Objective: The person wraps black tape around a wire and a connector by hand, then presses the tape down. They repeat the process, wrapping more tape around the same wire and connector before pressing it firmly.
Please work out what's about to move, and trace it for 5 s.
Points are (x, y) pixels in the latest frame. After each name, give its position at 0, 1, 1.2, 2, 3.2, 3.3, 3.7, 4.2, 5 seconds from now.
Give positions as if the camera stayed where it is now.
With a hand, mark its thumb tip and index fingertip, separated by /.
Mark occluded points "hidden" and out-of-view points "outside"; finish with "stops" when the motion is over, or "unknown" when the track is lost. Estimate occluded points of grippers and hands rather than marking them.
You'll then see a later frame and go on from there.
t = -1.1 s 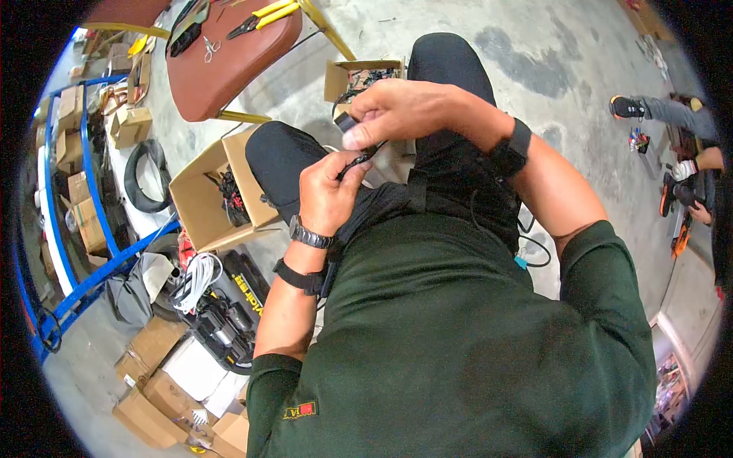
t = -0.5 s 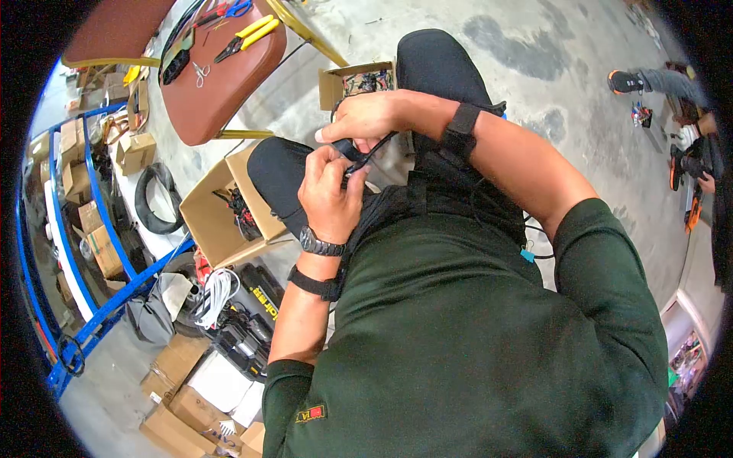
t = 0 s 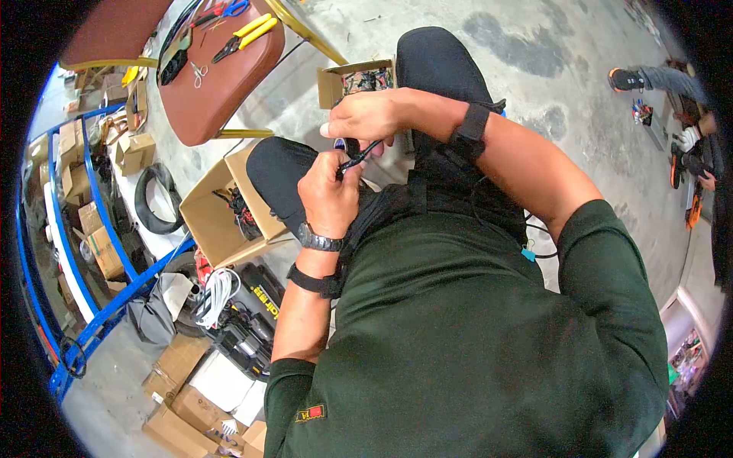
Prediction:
black electrical tape roll: (348, 147) (360, 192) (350, 191) (350, 176) (347, 197) (343, 194) (344, 193) (322, 172) (327, 166)
black wire with connector: (355, 160) (351, 163) (350, 162) (343, 163) (350, 176) (350, 174) (352, 174) (349, 181) (344, 177)
left hand: (359, 164)/(344, 163) (363, 174)/(360, 167) (347, 164)/(352, 174) (326, 177)/(322, 167) (337, 200)/(335, 206) (336, 199)/(333, 196) (363, 215)/(337, 179) (326, 181)/(303, 164) (319, 148)/(316, 157)
right hand: (322, 134)/(349, 142) (362, 149)/(355, 142) (358, 153)/(348, 153) (362, 162)/(353, 154) (365, 179)/(355, 170) (362, 177)/(358, 167) (361, 177)/(363, 168) (360, 190)/(361, 174) (359, 183)/(347, 169)

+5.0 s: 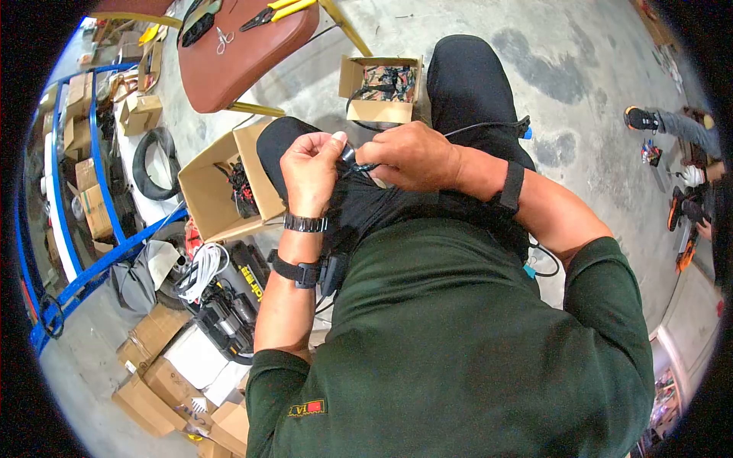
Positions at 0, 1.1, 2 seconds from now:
black electrical tape roll: (346, 155) hidden (368, 175)
black wire with connector: (364, 168) (356, 162) (366, 151)
left hand: (341, 135)/(336, 143) (364, 173)/(361, 156) (362, 148)/(358, 172)
right hand: (378, 177)/(368, 161) (374, 163)/(378, 151) (374, 144)/(377, 138)

